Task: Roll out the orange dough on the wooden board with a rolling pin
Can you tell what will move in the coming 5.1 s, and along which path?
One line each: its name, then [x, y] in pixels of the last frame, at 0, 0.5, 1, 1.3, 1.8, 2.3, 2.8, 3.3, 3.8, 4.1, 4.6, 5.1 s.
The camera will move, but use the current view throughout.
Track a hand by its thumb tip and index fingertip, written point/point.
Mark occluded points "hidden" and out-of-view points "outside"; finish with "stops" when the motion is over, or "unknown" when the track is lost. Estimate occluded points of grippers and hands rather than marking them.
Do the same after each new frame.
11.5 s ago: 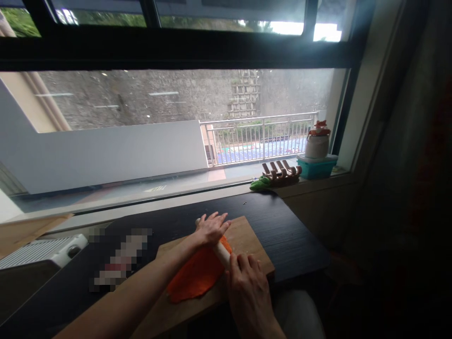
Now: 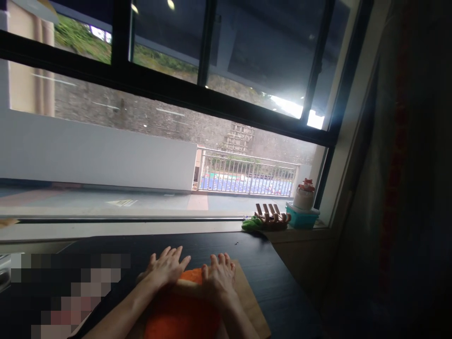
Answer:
wooden rolling pin: [188, 284] [174, 305] [185, 293] [174, 318] [180, 301] [168, 322] [179, 288] [177, 300] [181, 284] [178, 298] [183, 280] [182, 294]
left hand: [186, 259]/[186, 255] [170, 286]/[169, 270] [184, 269]/[178, 257] [164, 304]/[166, 285] [175, 277]/[174, 267] [157, 320]/[166, 295] [176, 264]/[170, 255] [171, 284]/[169, 272] [177, 263]/[173, 256] [174, 288]/[172, 275] [181, 251]/[175, 247] [179, 278]/[175, 270]
right hand: [207, 265]/[211, 256] [191, 300]/[196, 283] [202, 275]/[206, 264] [188, 328]/[196, 295] [196, 286]/[201, 277] [186, 311]/[195, 293] [192, 255]/[198, 251] [191, 274]/[197, 266] [193, 252]/[199, 248] [194, 277]/[200, 267] [197, 245]/[201, 244] [199, 267]/[202, 265]

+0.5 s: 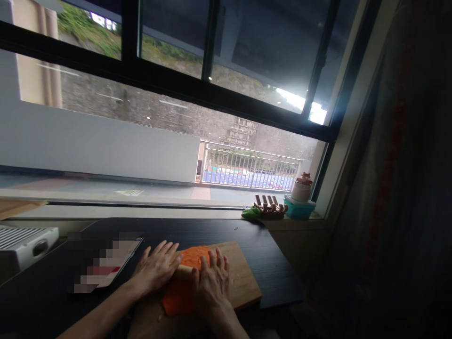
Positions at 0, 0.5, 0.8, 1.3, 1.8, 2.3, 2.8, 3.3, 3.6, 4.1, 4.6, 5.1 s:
wooden rolling pin: [183, 271] [191, 264] [183, 280] [187, 269] [178, 283] [186, 260] [185, 269] [187, 258] [185, 267] [189, 255] [189, 265] [190, 255]
left hand: [179, 257]/[178, 246] [190, 246]/[185, 237] [175, 269]/[176, 257] [183, 251]/[181, 244] [170, 279]/[176, 264] [183, 241]/[178, 234] [180, 255]/[177, 248] [184, 241]/[180, 236] [182, 259]/[180, 250] [187, 232]/[182, 228] [186, 251]/[182, 247] [190, 237]/[185, 232]
right hand: [196, 267]/[201, 256] [205, 251]/[209, 243] [194, 287]/[201, 264] [201, 258]/[205, 252] [193, 275]/[199, 264] [197, 235]/[202, 233] [196, 249]/[201, 244] [197, 233]/[203, 230] [198, 251]/[204, 245] [201, 227]/[205, 228] [203, 244]/[205, 243] [203, 231]/[206, 231]

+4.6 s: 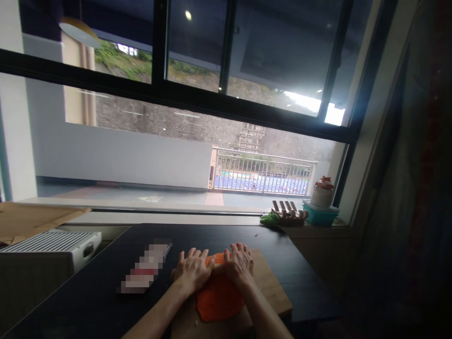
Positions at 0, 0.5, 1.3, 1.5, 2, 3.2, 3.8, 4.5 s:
wooden rolling pin: [215, 269] [215, 259] [215, 268] [217, 262] [217, 261] [219, 262] [218, 258] [216, 280]
left hand: [213, 256]/[207, 251] [214, 242]/[208, 237] [215, 260]/[211, 250] [216, 250]/[211, 242] [216, 246]/[209, 240] [218, 249]/[213, 242] [218, 242]/[211, 237] [224, 281]/[222, 265]
right hand: [228, 249]/[229, 249] [226, 236]/[228, 236] [229, 249]/[230, 248] [227, 240]/[229, 240] [227, 238]/[229, 239] [229, 240]/[231, 242] [226, 236]/[228, 239] [241, 275]/[241, 261]

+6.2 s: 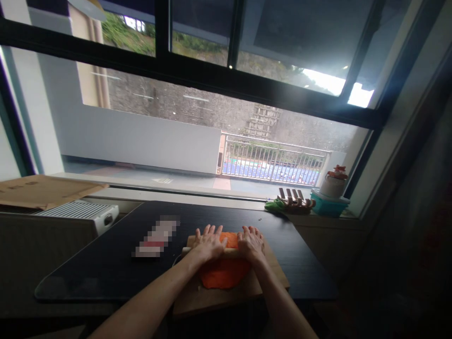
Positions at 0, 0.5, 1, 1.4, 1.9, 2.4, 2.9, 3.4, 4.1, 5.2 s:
wooden rolling pin: [221, 252] [221, 255] [221, 258] [222, 257] [218, 269] [216, 259] [217, 262] [216, 259] [217, 254] [218, 262]
left hand: [225, 238]/[221, 227] [226, 243]/[223, 232] [226, 246]/[224, 236] [216, 252]/[214, 244] [208, 255]/[206, 247] [206, 253]/[208, 244] [211, 252]/[212, 239] [211, 251]/[213, 240] [211, 243]/[210, 232] [212, 251]/[213, 240]
right hand: [241, 233]/[243, 228] [243, 238]/[243, 232] [240, 242]/[240, 234] [242, 232]/[239, 227] [238, 239]/[236, 234] [232, 231]/[231, 224] [236, 237]/[236, 232] [237, 234]/[235, 227] [234, 229]/[235, 222] [240, 235]/[240, 229]

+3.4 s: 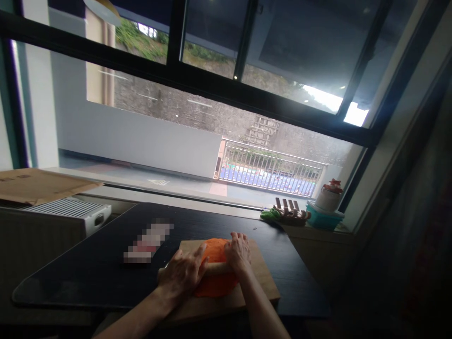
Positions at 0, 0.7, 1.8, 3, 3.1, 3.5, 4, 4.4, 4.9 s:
wooden rolling pin: [208, 269] [210, 263] [210, 272] [211, 261] [212, 259] [212, 267] [213, 256] [212, 259] [212, 260]
left hand: [204, 260]/[206, 248] [204, 252]/[204, 240] [206, 260]/[207, 248] [202, 246]/[202, 235] [203, 246]/[203, 235] [200, 251]/[201, 236] [200, 242]/[202, 230] [199, 239]/[202, 230] [205, 242]/[202, 233]
right hand: [231, 244]/[230, 236] [229, 238]/[230, 230] [234, 245]/[235, 239] [230, 230]/[234, 226] [229, 230]/[233, 226] [235, 245]/[237, 240] [234, 234]/[238, 230] [235, 243]/[237, 236] [234, 243]/[236, 239]

